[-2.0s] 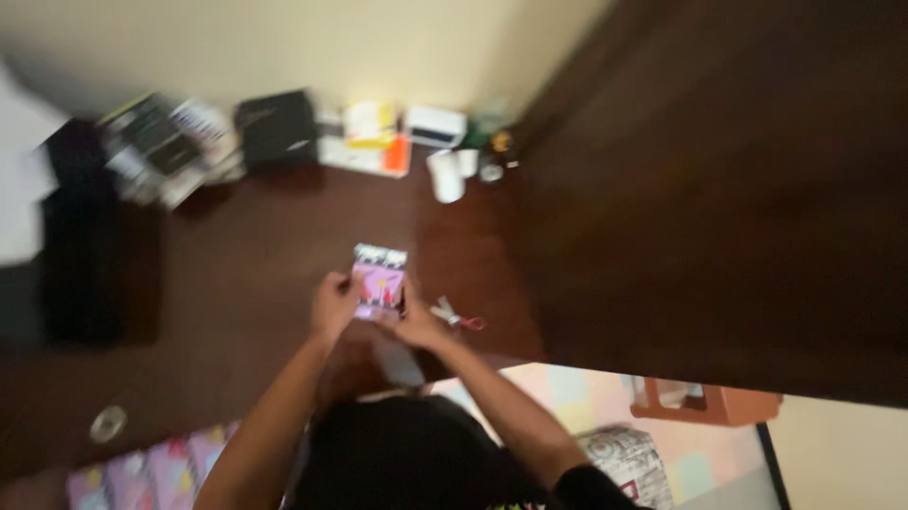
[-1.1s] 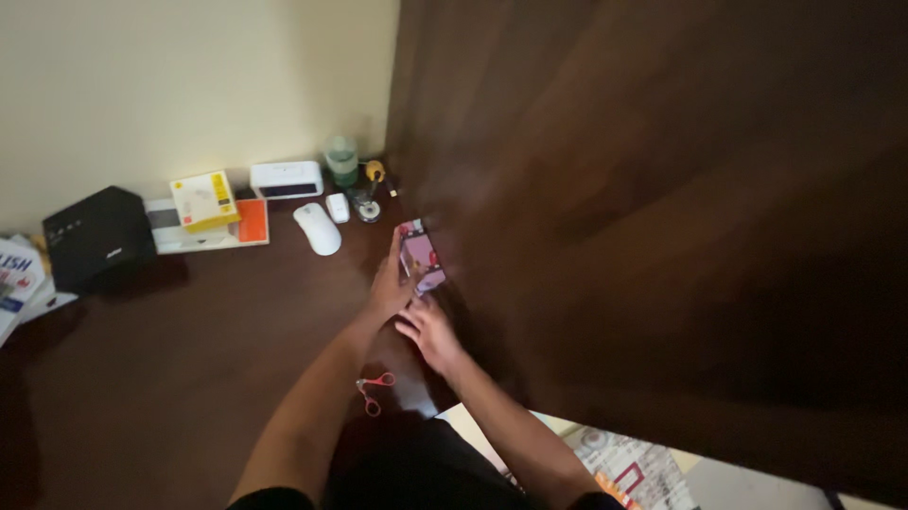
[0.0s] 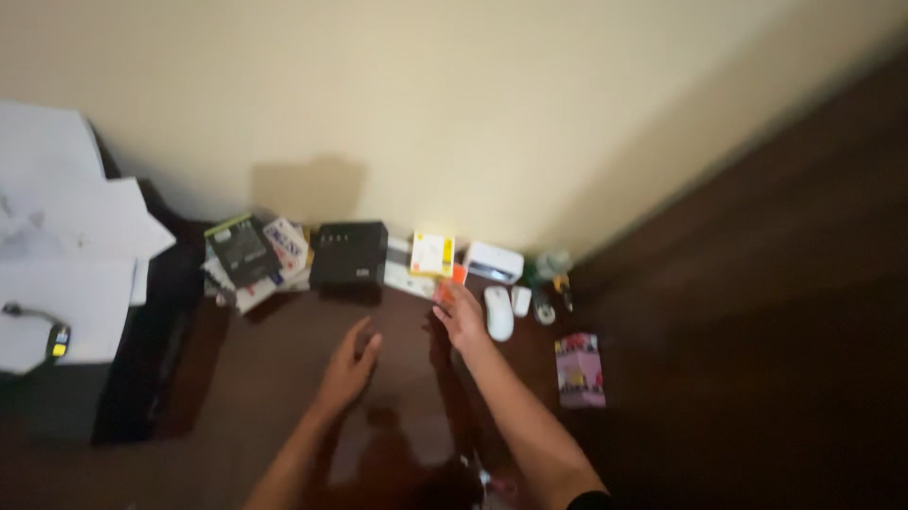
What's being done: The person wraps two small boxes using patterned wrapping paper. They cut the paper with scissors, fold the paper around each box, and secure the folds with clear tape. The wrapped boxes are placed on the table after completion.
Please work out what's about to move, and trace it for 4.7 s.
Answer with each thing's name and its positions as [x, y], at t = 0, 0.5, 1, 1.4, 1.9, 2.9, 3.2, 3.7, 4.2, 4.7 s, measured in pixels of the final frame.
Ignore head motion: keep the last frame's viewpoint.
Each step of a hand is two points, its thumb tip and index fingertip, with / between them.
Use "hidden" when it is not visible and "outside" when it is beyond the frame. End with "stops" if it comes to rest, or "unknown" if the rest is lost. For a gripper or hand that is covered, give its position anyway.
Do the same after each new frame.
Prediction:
small yellow and white box: [433, 254] [421, 281] [422, 481] [423, 489] [421, 479] [405, 451] [407, 481] stops
left hand: [376, 342]/[367, 322] [368, 360]/[361, 343] [378, 438]/[371, 427] outside/[410, 453] outside/[405, 435] outside/[324, 503] outside outside outside outside
right hand: [452, 284]/[447, 281] [437, 299]/[438, 298] [429, 416]/[425, 391] outside/[429, 451] outside/[440, 441] outside/[386, 444] outside outside outside outside

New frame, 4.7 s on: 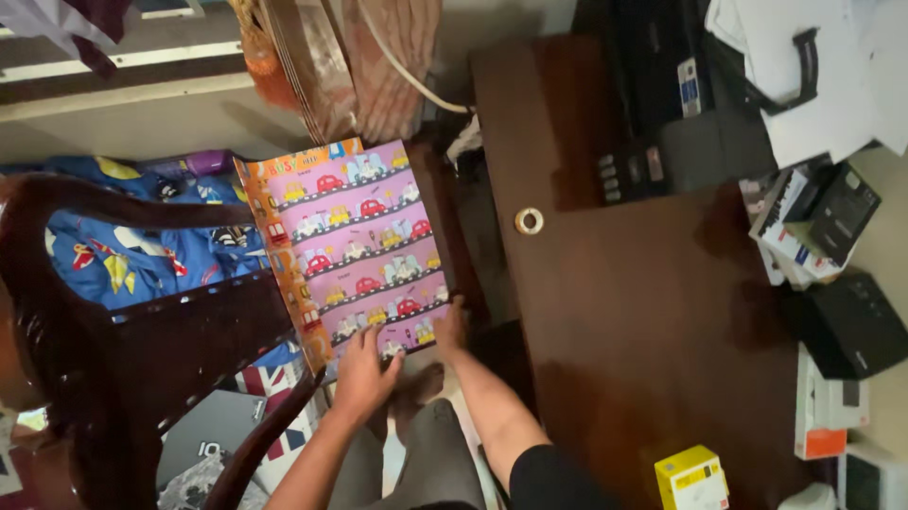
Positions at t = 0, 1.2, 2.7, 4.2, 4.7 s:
small yellow and white box: [692, 482] [692, 482] [692, 482] outside [607, 471]
pink patterned wrapping paper with white back: [357, 255] [400, 402] [654, 359] [660, 392] [636, 327]
left hand: [398, 357]/[378, 325] [405, 360]/[415, 332] [599, 234]/[591, 217] [679, 493]/[719, 478] [621, 402]/[650, 356]
right hand: [432, 318]/[455, 293] [512, 330]/[514, 317] [692, 476]/[730, 483] outside [612, 482]/[604, 454]

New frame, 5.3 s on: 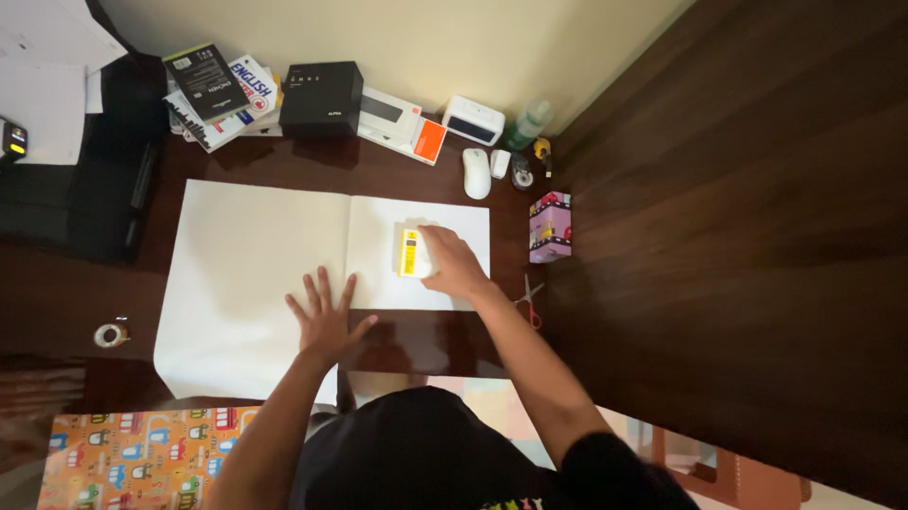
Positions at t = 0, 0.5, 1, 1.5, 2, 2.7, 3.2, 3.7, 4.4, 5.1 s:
small yellow and white box: [417, 252] [421, 251] [424, 250] [416, 247] [416, 248] [440, 230] stops
red-handled scissors: [529, 300] [529, 300] [529, 300] [529, 300] [529, 300] [530, 295] [521, 305] [465, 327] [386, 337] [374, 315]
pink patterned wrapping paper with white back: [284, 276] [283, 276] [280, 276] [281, 274] [282, 276] [292, 279] stops
left hand: [375, 318]/[350, 274] [373, 319]/[349, 276] [374, 319]/[348, 276] [376, 318]/[350, 276] [374, 318]/[350, 277] [353, 307]/[341, 270] [357, 311]/[342, 274] [386, 339]/[355, 310] [302, 313]/[247, 290] [360, 335]/[324, 279]
right hand: [427, 278]/[422, 227] [428, 278]/[420, 224] [455, 296]/[472, 253] [424, 278]/[417, 227] [427, 277]/[417, 226] [515, 307]/[537, 308] [516, 321]/[537, 312] [478, 335]/[487, 341] [401, 333]/[396, 352] [385, 320]/[383, 339]

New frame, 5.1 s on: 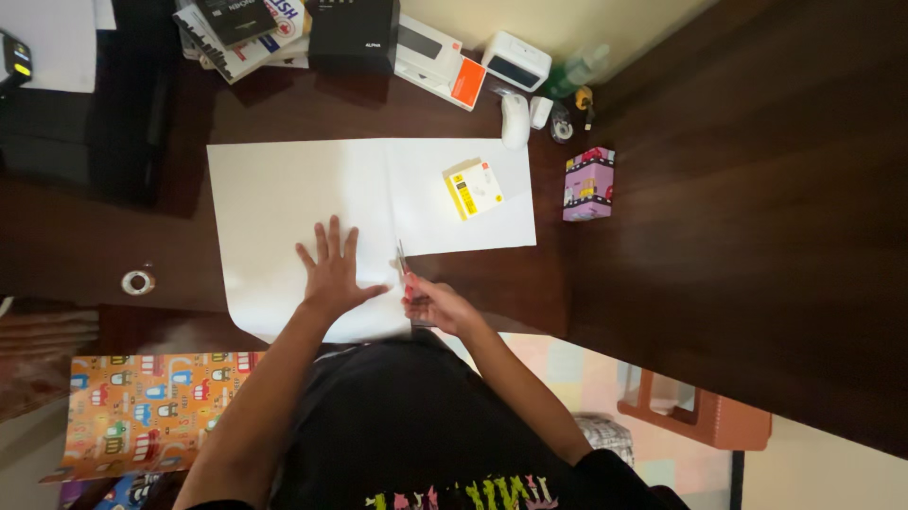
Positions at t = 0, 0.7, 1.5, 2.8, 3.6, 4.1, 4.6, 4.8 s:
red-handled scissors: [406, 272] [406, 266] [400, 267] [400, 267] [400, 257] [396, 249] [395, 242] [392, 242]
left hand: [386, 291]/[350, 230] [402, 279]/[385, 263] [396, 282]/[387, 269] [392, 286]/[381, 264] [392, 300]/[360, 237] [392, 299]/[360, 238] [389, 302]/[359, 237] [372, 233]/[351, 189]
right hand: [413, 277]/[407, 295] [417, 274]/[420, 289] [403, 269]/[409, 290] [403, 275]/[407, 297] [401, 264]/[410, 280] [398, 254]/[405, 266] [398, 250]/[405, 260] [399, 250]/[400, 257]

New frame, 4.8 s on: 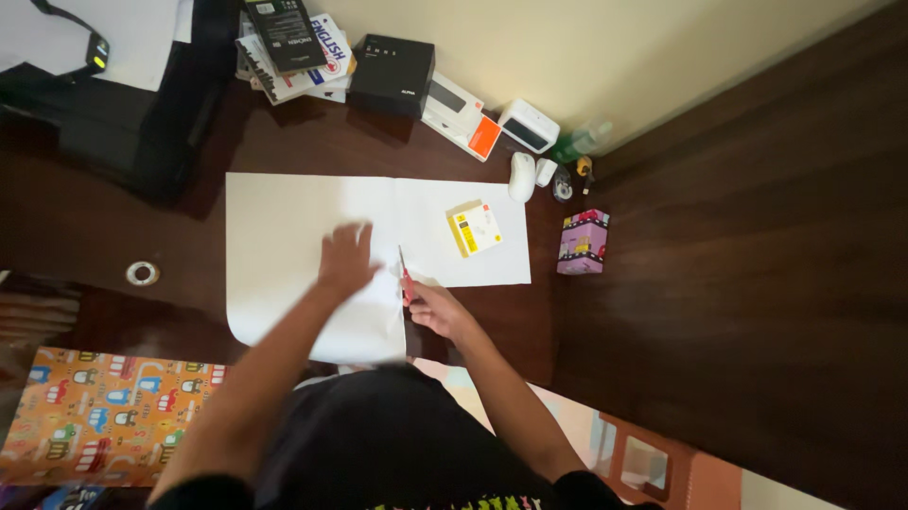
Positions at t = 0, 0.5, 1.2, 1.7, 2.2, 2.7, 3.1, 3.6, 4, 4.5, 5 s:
red-handled scissors: [404, 276] [400, 277] [406, 276] [413, 268] [416, 266] [411, 274] [405, 275] [398, 263] [396, 262] [395, 255] [395, 248]
left hand: [381, 267]/[368, 224] [391, 187]/[387, 182] [388, 185]/[387, 187] [377, 201]/[374, 185] [396, 302]/[379, 284] [395, 300]/[381, 289] stops
right hand: [406, 286]/[406, 292] [405, 287]/[406, 299] [405, 287]/[409, 298] [418, 270]/[424, 291] [419, 271]/[422, 285] [416, 275]/[422, 293] [411, 270]/[417, 298] [400, 259]/[403, 282] [398, 260]/[401, 277] [398, 258]/[400, 273] [395, 254]/[400, 266]

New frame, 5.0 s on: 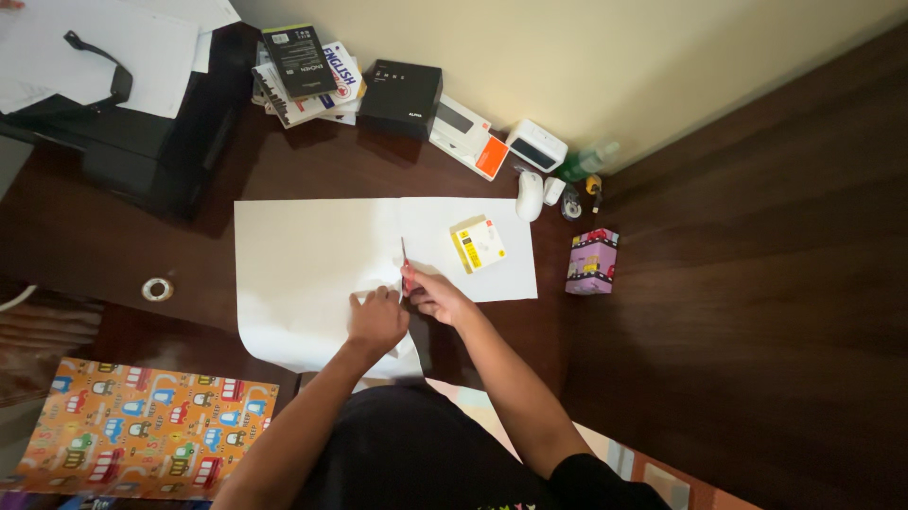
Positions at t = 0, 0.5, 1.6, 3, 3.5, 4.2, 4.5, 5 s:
red-handled scissors: [406, 265] [404, 256] [402, 238] [401, 215] [501, 322] [520, 328] [520, 328] hidden
pink patterned wrapping paper with white back: [329, 279] [325, 278] [321, 276] [317, 274] [313, 277] [298, 321] [285, 364] [266, 393]
left hand: [401, 312]/[394, 302] [400, 312]/[393, 301] [399, 311]/[391, 301] [397, 313]/[387, 301] [392, 306]/[387, 301] [285, 365]/[265, 362] [265, 422]/[279, 405] [216, 457]/[212, 460]
right hand: [406, 271]/[411, 283] [402, 262]/[406, 272] [401, 242]/[407, 254] [400, 212]/[404, 224] [513, 327]/[514, 324] [362, 380]/[367, 373] [325, 388]/[320, 381] [278, 334]/[283, 332]

